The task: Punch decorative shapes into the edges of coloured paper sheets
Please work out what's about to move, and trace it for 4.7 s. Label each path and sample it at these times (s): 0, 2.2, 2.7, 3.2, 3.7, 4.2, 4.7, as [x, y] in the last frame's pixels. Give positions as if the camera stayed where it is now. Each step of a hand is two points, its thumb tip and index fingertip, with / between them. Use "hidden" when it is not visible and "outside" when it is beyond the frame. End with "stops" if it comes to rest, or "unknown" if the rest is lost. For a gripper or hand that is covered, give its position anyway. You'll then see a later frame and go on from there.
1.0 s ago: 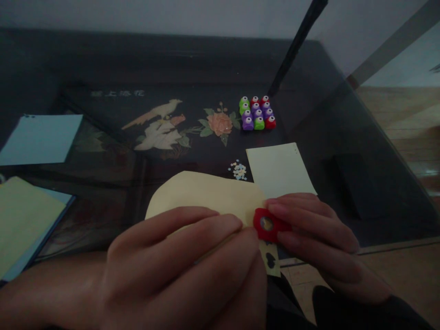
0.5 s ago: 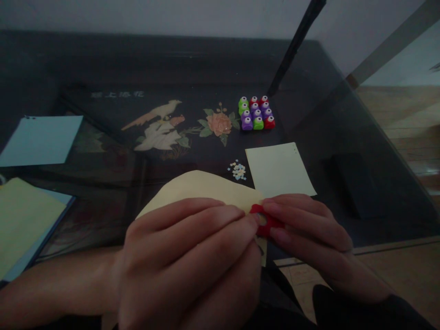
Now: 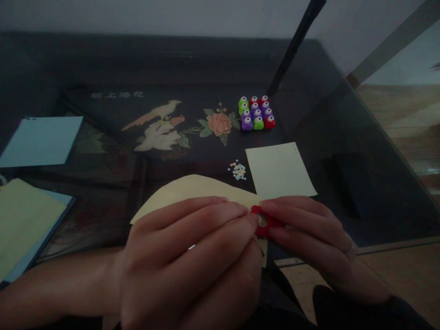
yellow paper sheet: [196, 204] [215, 237] [204, 258] [190, 283] [189, 291] [187, 300] [187, 300]
right hand: [290, 245]/[268, 235] [265, 275]/[241, 266] [266, 288]/[244, 284] [267, 288]/[243, 280] [259, 287]/[238, 281] [260, 282]/[238, 276] [264, 284]/[243, 281]

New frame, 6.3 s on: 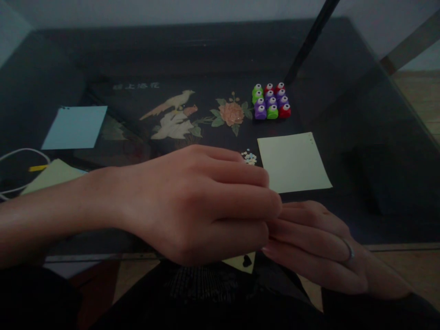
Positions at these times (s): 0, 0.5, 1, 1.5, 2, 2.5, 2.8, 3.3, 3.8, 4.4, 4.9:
yellow paper sheet: hidden hidden hidden [210, 214] [204, 219] [208, 209] [208, 205] [226, 173] [216, 180] [215, 182] [215, 183]
red craft punch: hidden hidden hidden [247, 220] [250, 228] [250, 217] [252, 212] [266, 157] [275, 141] [271, 123] [263, 120]
left hand: [274, 221]/[237, 247] [280, 248]/[248, 258] [242, 252]/[246, 258] [227, 197]/[231, 200] [234, 155]/[235, 157] [239, 153]/[241, 154] [237, 149]/[242, 150] [188, 172]/[207, 169] [199, 162]/[203, 165] stops

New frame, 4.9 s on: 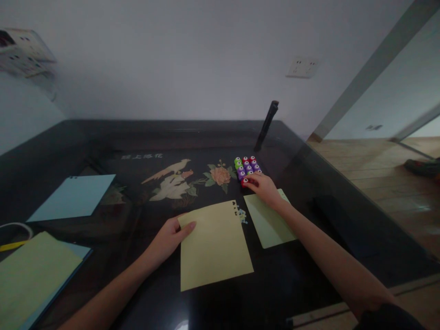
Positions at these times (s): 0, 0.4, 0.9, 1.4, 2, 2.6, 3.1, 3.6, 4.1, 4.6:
yellow paper sheet: [213, 243] [214, 243] [216, 235] [232, 241] [259, 235] [278, 212] [276, 216] stops
left hand: [200, 224]/[203, 225] [201, 225]/[203, 224] [198, 223]/[200, 219] [211, 224]/[211, 221] [241, 211]/[242, 214] [253, 193]/[254, 191] [250, 197]/[252, 191] [258, 217]/[262, 216] stops
right hand: [244, 183]/[244, 180] [243, 182]/[246, 178] [239, 225]/[240, 214] [257, 216]/[259, 217] [284, 210]/[285, 214] [288, 198]/[290, 192] [286, 201]/[287, 195] [292, 204]/[292, 202] [295, 213]/[295, 214] [293, 209]/[291, 209]

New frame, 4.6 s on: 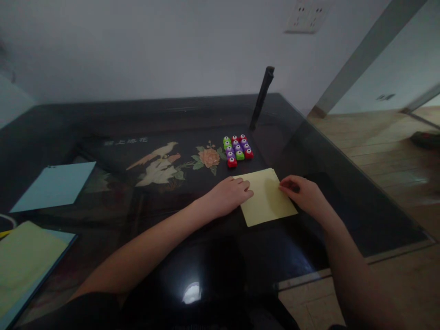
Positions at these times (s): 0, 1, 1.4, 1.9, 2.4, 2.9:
left hand: [244, 196]/[247, 198] [264, 173]/[263, 169] [264, 174]/[264, 169] [249, 173]/[258, 171] [240, 199]/[248, 198] [245, 197]/[248, 198]
right hand: [282, 188]/[281, 188] [287, 214]/[282, 212] [287, 215]/[281, 216] [288, 210]/[284, 205] [288, 193]/[285, 189] [288, 193]/[286, 190]

